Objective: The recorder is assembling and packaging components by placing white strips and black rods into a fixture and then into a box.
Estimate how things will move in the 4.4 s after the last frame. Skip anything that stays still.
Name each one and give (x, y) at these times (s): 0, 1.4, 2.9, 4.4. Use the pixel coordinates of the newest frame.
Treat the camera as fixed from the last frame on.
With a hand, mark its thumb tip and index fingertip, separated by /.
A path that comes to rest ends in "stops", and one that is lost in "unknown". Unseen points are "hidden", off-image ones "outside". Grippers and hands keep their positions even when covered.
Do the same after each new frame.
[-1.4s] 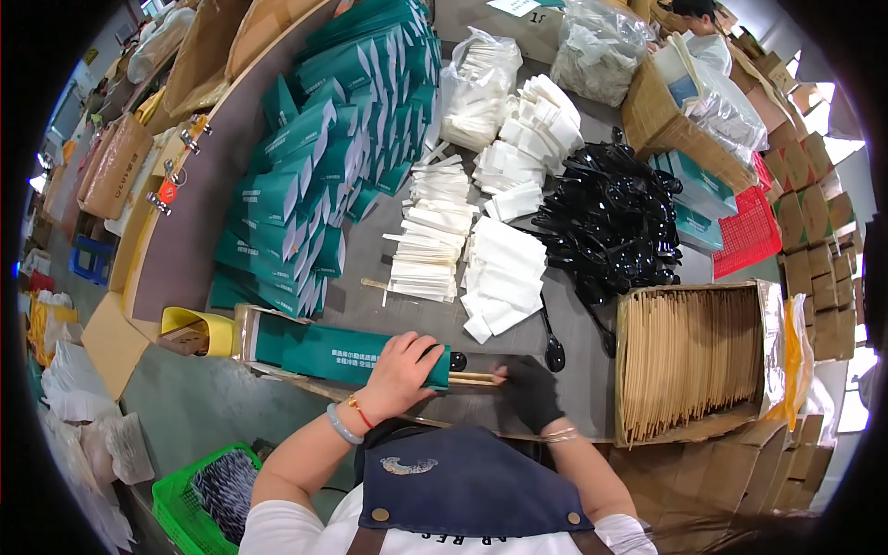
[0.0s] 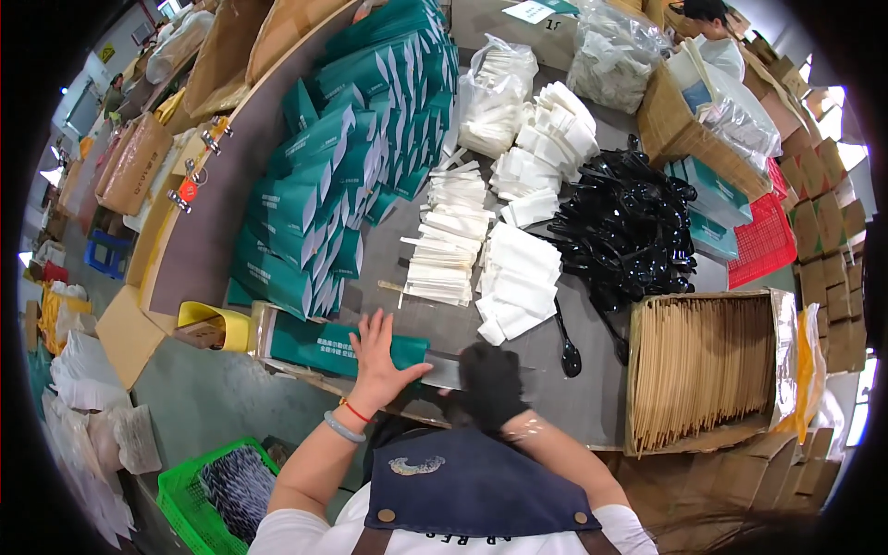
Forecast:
curved metal loading guide: (465, 373) (479, 378) (479, 378) (447, 368)
green paper sleeve: (347, 348) (345, 349) (370, 360) hidden
pair of wooden chopsticks: hidden (590, 299) (482, 378) hidden
black plastic spoon: (566, 343) (566, 343) (468, 364) hidden
left hand: (425, 365)/(391, 320) (499, 308)/(499, 299) (446, 394)/(461, 354) (430, 352)/(422, 319)
right hand: (453, 397)/(469, 358) (591, 349)/(596, 345) (506, 384)/(509, 378) (465, 386)/(479, 351)

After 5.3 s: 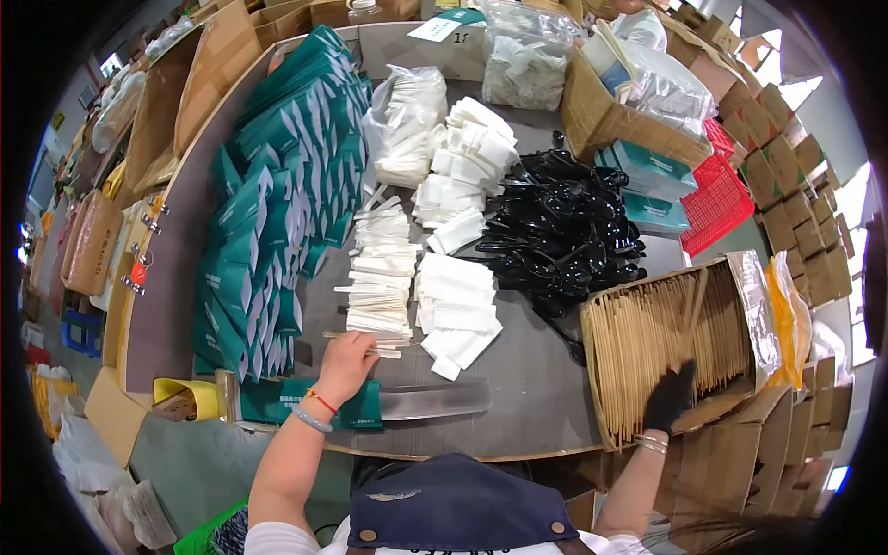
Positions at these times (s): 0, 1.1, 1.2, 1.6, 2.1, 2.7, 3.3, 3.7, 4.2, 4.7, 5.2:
curved metal loading guide: (426, 401) (426, 401) (426, 401) (426, 401) (426, 401) (429, 402) (448, 381) (440, 403) (430, 403) stops
green paper sleeve: (305, 402) (305, 402) (315, 401) (306, 404) (326, 404) (298, 408) hidden hidden hidden hidden hidden
pair of wooden chopsticks: (691, 319) (553, 314) (520, 325) (451, 383) (435, 407) hidden hidden hidden hidden hidden hidden
black plastic spoon: hidden (495, 358) (474, 375) (429, 392) (423, 394) hidden hidden hidden hidden hidden hidden
folded white napkin: hidden (441, 393) (433, 399) (416, 406) hidden hidden hidden hidden hidden hidden hidden
folded white napkin: hidden hidden hidden hidden hidden hidden hidden (460, 353) (460, 353) (459, 344) (442, 338)
left hand: (374, 360)/(369, 353) (419, 397)/(419, 381) (408, 407)/(409, 389) (385, 431)/(389, 407) (406, 429)/(410, 386) (379, 415)/(389, 408) (371, 387)/(355, 356) (388, 405)/(346, 366) (375, 348)/(374, 343) (455, 359)/(450, 350) (425, 360)/(425, 346)
right hand: (660, 363)/(669, 355) (545, 361)/(544, 365) (522, 372)/(521, 376) (484, 399)/(479, 378) (461, 408)/(458, 398) (466, 416)/(473, 381) (485, 409)/(497, 373) (459, 425)/(469, 388) (555, 366)/(570, 350) (657, 369)/(660, 372) (556, 342)/(567, 329)

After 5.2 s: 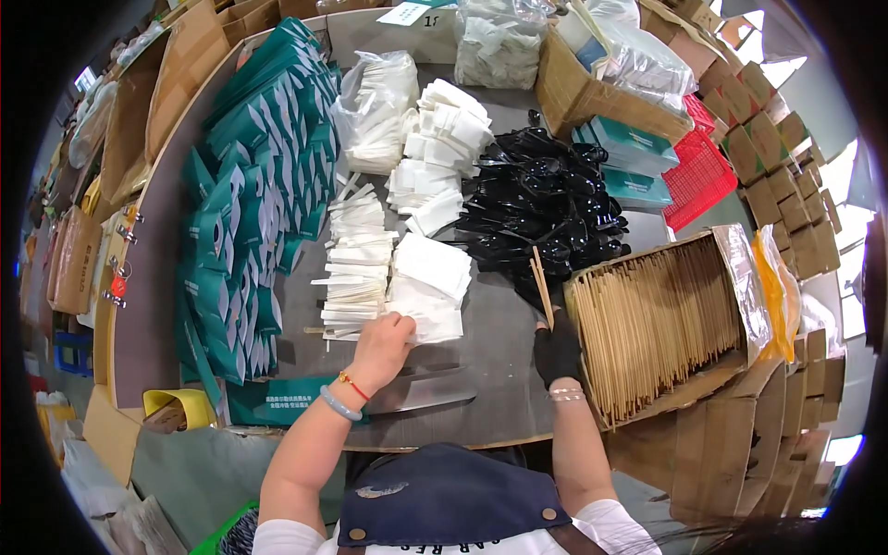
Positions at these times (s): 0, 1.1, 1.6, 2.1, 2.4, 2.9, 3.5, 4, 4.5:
curved metal loading guide: (416, 391) (416, 391) (418, 383) (460, 372) (450, 371) (424, 387) (382, 396) (407, 399) (407, 399)
green paper sleeve: (294, 401) (316, 402) (326, 396) (204, 321) hidden hidden hidden hidden hidden
green paper sleeve: hidden hidden hidden (259, 410) (259, 410) (287, 409) (289, 403) stops
pair of wooden chopsticks: (542, 289) (433, 391) hidden hidden hidden hidden hidden hidden hidden
left hand: (409, 349)/(408, 335) (389, 420)/(380, 377) (394, 406)/(407, 374) (226, 353)/(218, 283) (241, 238)/(230, 194) (378, 394)/(337, 360) (365, 381)/(336, 346) (346, 321)/(345, 318) (341, 324)/(338, 322)
right hand: (541, 324)/(551, 309) (426, 403)/(405, 387) (410, 406)/(414, 374) (482, 394)/(495, 362) (476, 393)/(491, 360) (451, 405)/(466, 374) (402, 404)/(401, 367) (649, 357)/(656, 352) (652, 355)/(657, 350)

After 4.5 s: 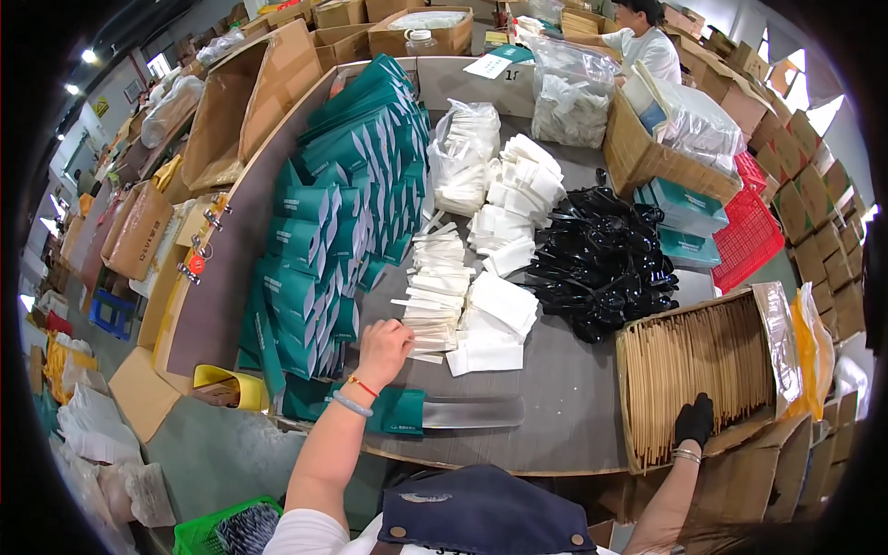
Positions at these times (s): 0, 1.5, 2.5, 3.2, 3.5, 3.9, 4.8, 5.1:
curved metal loading guide: (462, 413) (462, 413) (462, 413) (484, 413) (547, 366) (521, 378) (468, 416) (473, 416)
green paper sleeve: (352, 405) (352, 405) (368, 407) (386, 410) (324, 334) hidden hidden hidden
pair of wooden chopsticks: hidden (581, 291) (466, 420) hidden hidden hidden hidden hidden
left hand: (410, 343)/(408, 340) (476, 389)/(475, 372) (437, 439)/(442, 399) (444, 426)/(458, 414) (340, 366)/(346, 325) (378, 348)/(372, 324) (433, 418)/(396, 376) (423, 375)/(421, 357)
right hand: (691, 409)/(696, 404) (617, 315)/(616, 305) (496, 425)/(486, 412) (495, 435)/(499, 400) (565, 408)/(573, 383) (551, 387)/(561, 380) (482, 436)/(488, 402) (504, 404)/(514, 371)

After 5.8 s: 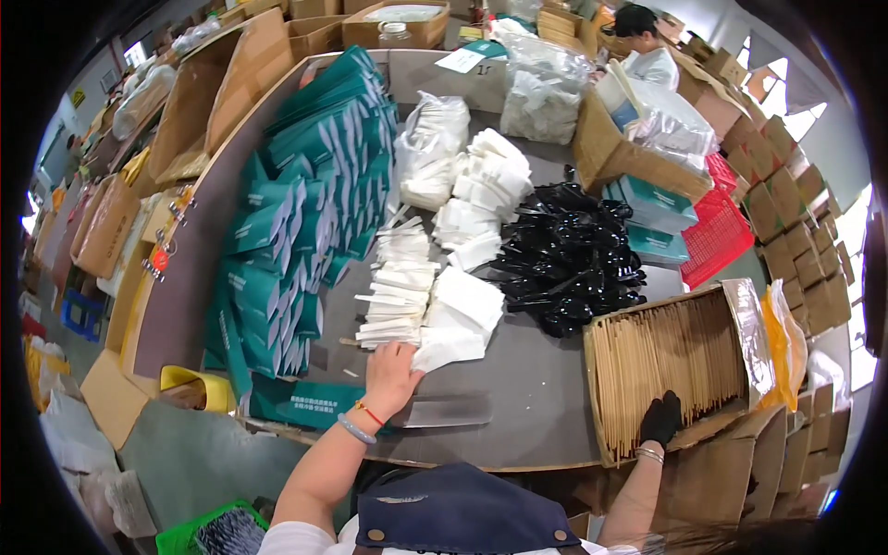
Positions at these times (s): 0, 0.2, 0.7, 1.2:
pair of wooden chopsticks: hidden (680, 344) (523, 288) (528, 298)
folded white napkin: (447, 352) (447, 348) (442, 412) (443, 408)
left hand: (420, 370)/(416, 354) (423, 368)/(418, 351) (426, 417)/(431, 404) (427, 414)/(428, 409)
right hand: (662, 401)/(664, 404) (661, 384)/(663, 381) (552, 313)/(558, 300) (551, 320)/(557, 312)

